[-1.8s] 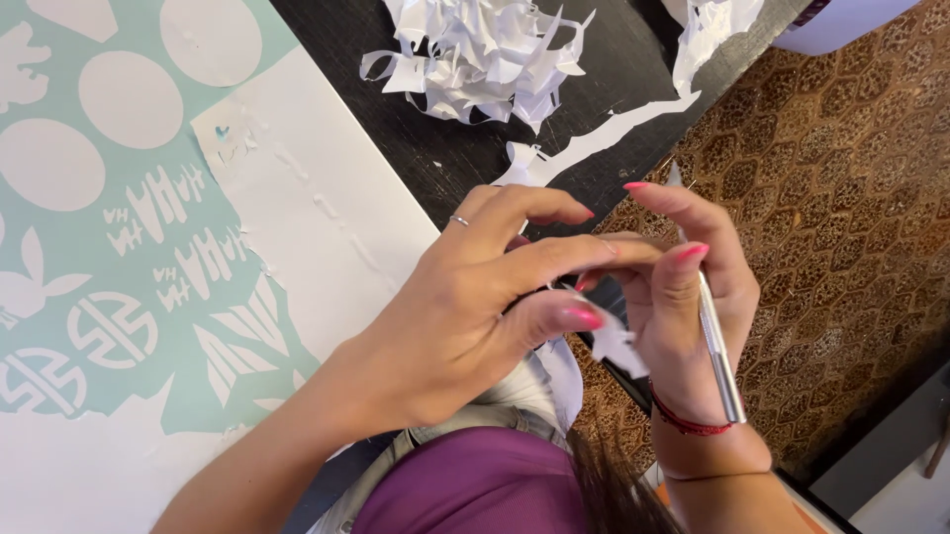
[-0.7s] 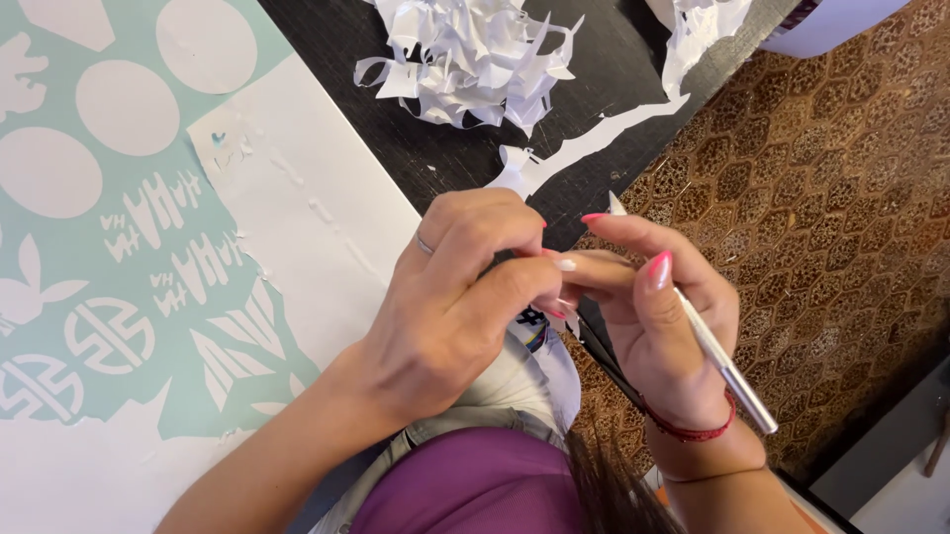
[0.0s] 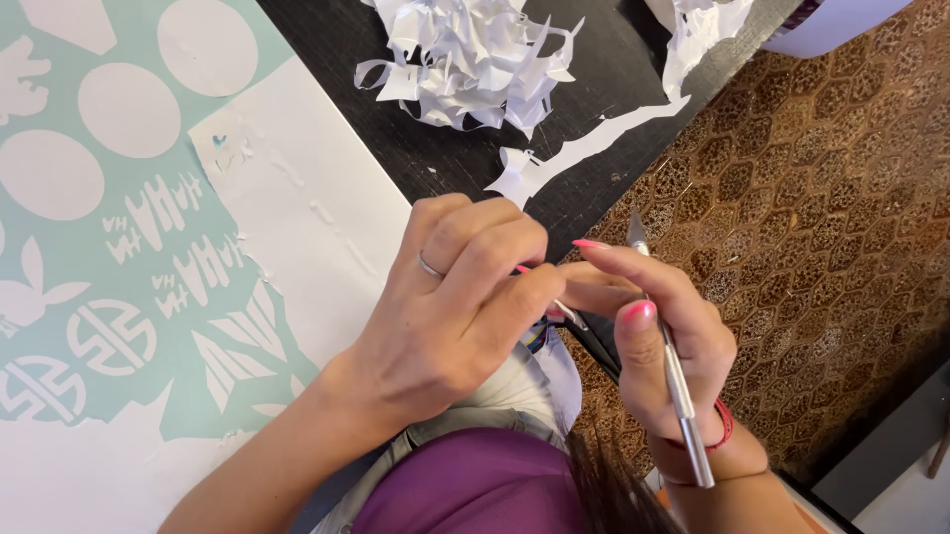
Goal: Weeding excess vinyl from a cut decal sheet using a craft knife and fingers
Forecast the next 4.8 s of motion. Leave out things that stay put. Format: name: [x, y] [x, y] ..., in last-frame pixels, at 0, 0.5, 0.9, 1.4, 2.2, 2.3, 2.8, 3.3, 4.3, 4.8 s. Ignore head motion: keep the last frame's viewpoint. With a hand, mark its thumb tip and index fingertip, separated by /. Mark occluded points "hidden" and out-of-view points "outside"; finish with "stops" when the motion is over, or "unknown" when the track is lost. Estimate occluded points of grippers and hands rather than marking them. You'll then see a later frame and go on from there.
silver craft knife: [669, 356] [665, 355] [648, 284] [677, 290] [773, 174] [805, 63] [767, 125] [655, 156] [584, 111] [604, 116]
large wad of white vinyl scraps: [475, 58] [475, 58] [475, 58] [475, 58] [475, 58] [475, 58] [475, 58] [475, 58] [473, 31] [461, 19]
small white vinyl scrap: [568, 313] [549, 319] [533, 324] [550, 352] [763, 19] outside hidden hidden hidden hidden
left hand: [550, 278]/[549, 279] [558, 282]/[539, 287] [510, 292]/[523, 320] [526, 307]/[509, 292] [524, 363]/[495, 294] [457, 375]/[435, 330] [380, 269]/[388, 276] [435, 143]/[428, 126] outside/[431, 18] outside
right hand: [636, 313]/[595, 248] [633, 304]/[599, 247] [584, 280]/[553, 246] [592, 256]/[620, 233] [727, 90]/[723, 104] outside/[793, 1] [709, 56]/[726, 112] [563, 121]/[599, 153] [519, 81]/[581, 104] [542, 90]/[598, 112]

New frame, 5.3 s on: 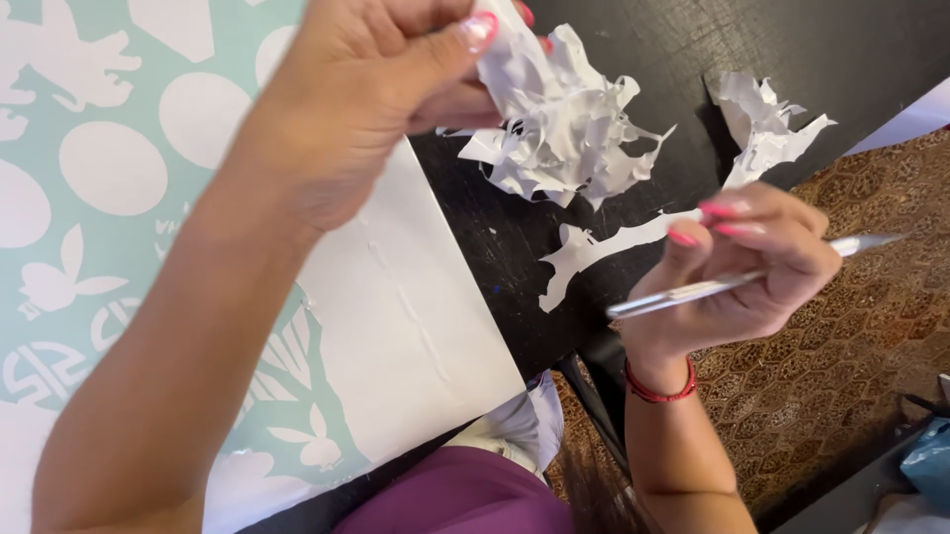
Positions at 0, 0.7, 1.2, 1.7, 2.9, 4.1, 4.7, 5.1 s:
silver craft knife: [750, 276] [689, 251] [719, 215] [738, 246] [841, 336] [811, 331] [760, 329] [850, 159]
small white vinyl scrap: hidden hidden [656, 159] [781, 357] [692, 388] [606, 317] [637, 316] [725, 221]
left hand: [493, 35]/[529, 33] [496, 57]/[517, 64] [481, 34]/[503, 42] [511, 220]/[570, 137] [651, 389]/[662, 368] [566, 296]/[594, 350] [609, 315]/[578, 358] [512, 329]/[549, 287]
right hand: [681, 217]/[741, 224] [628, 169]/[671, 187] [676, 158]/[684, 163] [743, 264]/[735, 253] [743, 373]/[807, 327] [750, 306]/[776, 292] [648, 305]/[717, 309] [806, 113]/[835, 145]

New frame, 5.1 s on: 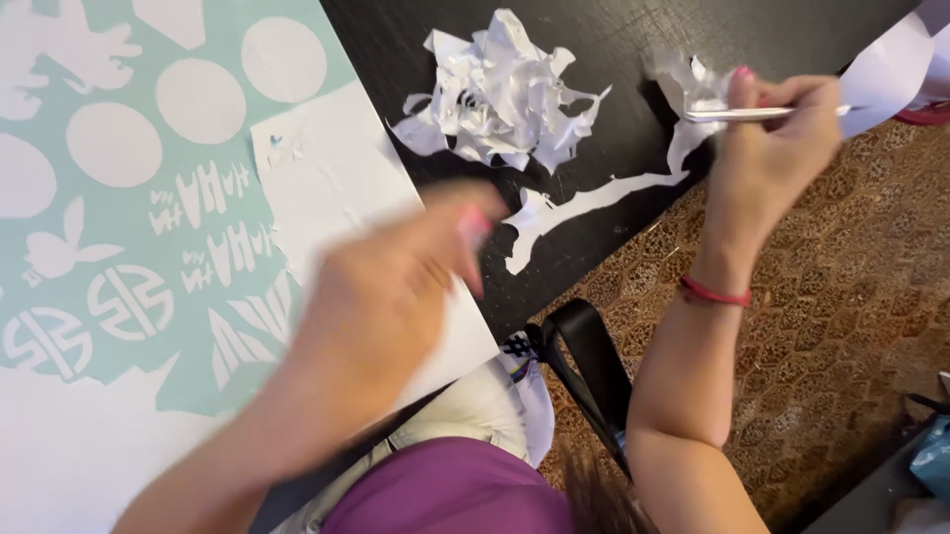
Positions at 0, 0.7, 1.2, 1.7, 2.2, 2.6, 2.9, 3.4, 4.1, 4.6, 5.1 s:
silver craft knife: [769, 113] [822, 160] [886, 217] [765, 222] [746, 229] [761, 233] [764, 188] [748, 144] [665, 216] [758, 123] [737, 118]
large wad of white vinyl scraps: [500, 95] [500, 95] [500, 95] [500, 95] [500, 95] [500, 95] [500, 95] [500, 95] [500, 95] [500, 95] [487, 111]
small white vinyl scrap: [642, 149] [739, 55] [764, 141] [653, 184] [623, 174] [623, 204] [578, 187] [514, 164] [584, 224] hidden hidden
right hand: [728, 77]/[754, 100] [769, 77]/[792, 106] [798, 165]/[822, 202] [666, 192]/[720, 206] [644, 185]/[723, 199] [687, 199]/[722, 207] [695, 125]/[752, 159] [699, 98]/[740, 122] [597, 213]/[654, 212] [694, 95]/[747, 116] [705, 90]/[728, 111]

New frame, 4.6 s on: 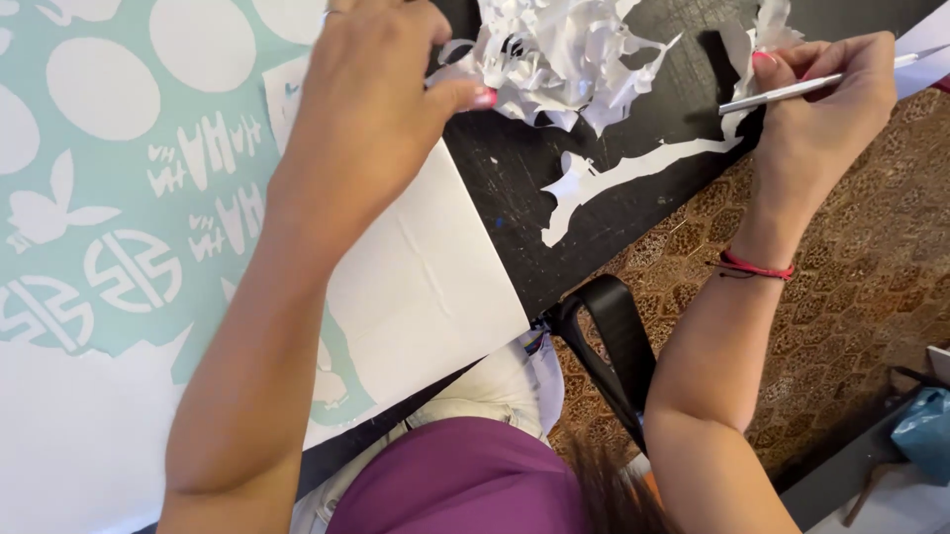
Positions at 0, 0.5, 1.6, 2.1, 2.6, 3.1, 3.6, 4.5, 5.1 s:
silver craft knife: [824, 82] [803, 74] [747, 110] [577, 62] [595, 63] [727, 155] [698, 227] [752, 239] [817, 276]
large wad of white vinyl scraps: [561, 56] [544, 54] [540, 42] [503, 47] [513, 50] [537, 50] [562, 51] stops
crumpled white vinyl piece: hidden hidden hidden hidden hidden [498, 34] [548, 144] [587, 139] [605, 150]
left hand: [480, 91]/[441, 75] [454, 93]/[422, 78] outside/[386, 34] unknown
right hand: [751, 48]/[814, 73] [768, 42]/[795, 66] [717, 37]/[736, 54] [510, 44]/[515, 17] [519, 54]/[537, 26] [685, 103]/[631, 32] [612, 181]/[623, 139] [667, 202]/[699, 129] [703, 229]/[784, 135]

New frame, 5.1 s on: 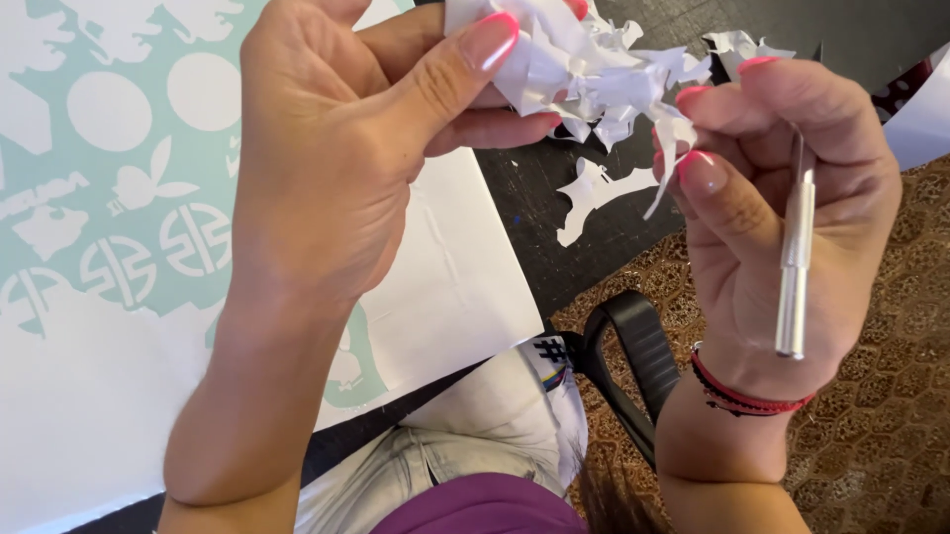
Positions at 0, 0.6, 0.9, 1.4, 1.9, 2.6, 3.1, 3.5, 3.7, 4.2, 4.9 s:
silver craft knife: [800, 208] [830, 227] [842, 219] [789, 248] [753, 239] [778, 208] [781, 194] [792, 94] [819, 94] [734, 162] [638, 334]
teal and white decal sheet: [226, 193] [226, 193] [226, 193] [226, 193] [226, 193] [226, 193] [226, 193] [226, 193] [226, 193] [226, 193] [170, 245]
crumpled white vinyl piece: [586, 71] [687, 47] [762, 110] [656, 233] [624, 206] [596, 147] [663, 102] [760, 69] hidden hidden hidden
left hand: [504, 35]/[488, 7] [648, 163]/[667, 160] [699, 266]/[713, 251] [614, 101]/[603, 63] [584, 104]/[578, 144] [533, 77]/[527, 66] [475, 14]/outside outside [378, 120]/[385, 93] unknown
right hand: [689, 172]/[753, 82] [783, 153]/[729, 93] [744, 138]/[783, 120] [665, 214]/[673, 166] [629, 224]/[643, 161] [661, 197]/[677, 92] [716, 131]/[755, 83] [781, 120]/[774, 89] [791, 113]/[804, 67] [789, 72]/[750, 91] [646, 357]/[631, 239]

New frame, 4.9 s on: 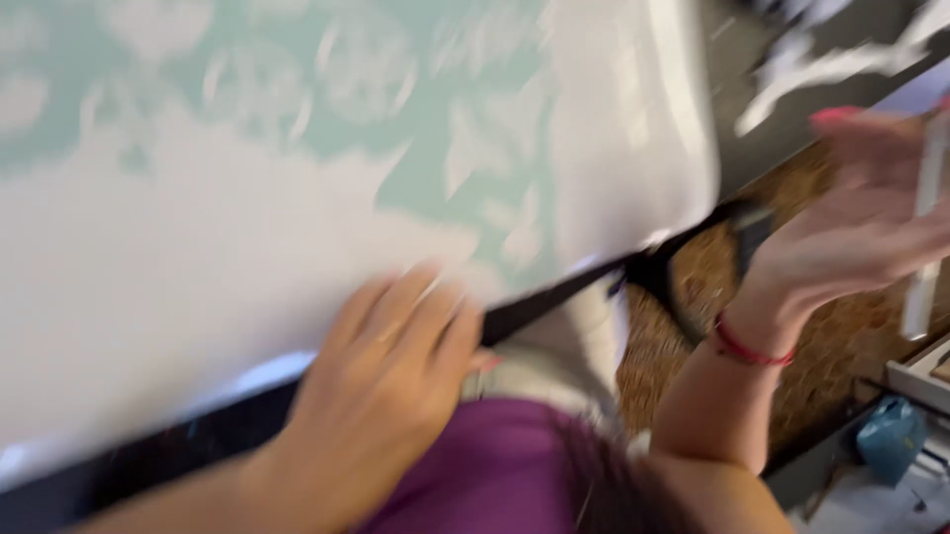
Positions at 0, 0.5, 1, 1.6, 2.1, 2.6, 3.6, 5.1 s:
silver craft knife: [932, 193] [649, 319] [688, 244] [609, 218] [612, 220] [619, 211] [642, 309] [643, 250]
teal and white decal sheet: [416, 59] [328, 231] [326, 253] [349, 227] stops
left hand: [497, 361]/[474, 305] [536, 380]/[498, 270] [513, 322]/[486, 274] [541, 292]/[538, 294] [551, 294]/[554, 296] [548, 284]/[549, 282] [548, 272]/[555, 281] [382, 276]/[393, 294]
right hand: outside/[923, 100] [640, 276]/[648, 272] [669, 242]/[665, 236] [595, 231]/[593, 228] [612, 225]/[596, 218] [611, 226]/[595, 221] [605, 288]/[616, 294] [606, 230]/[600, 220]

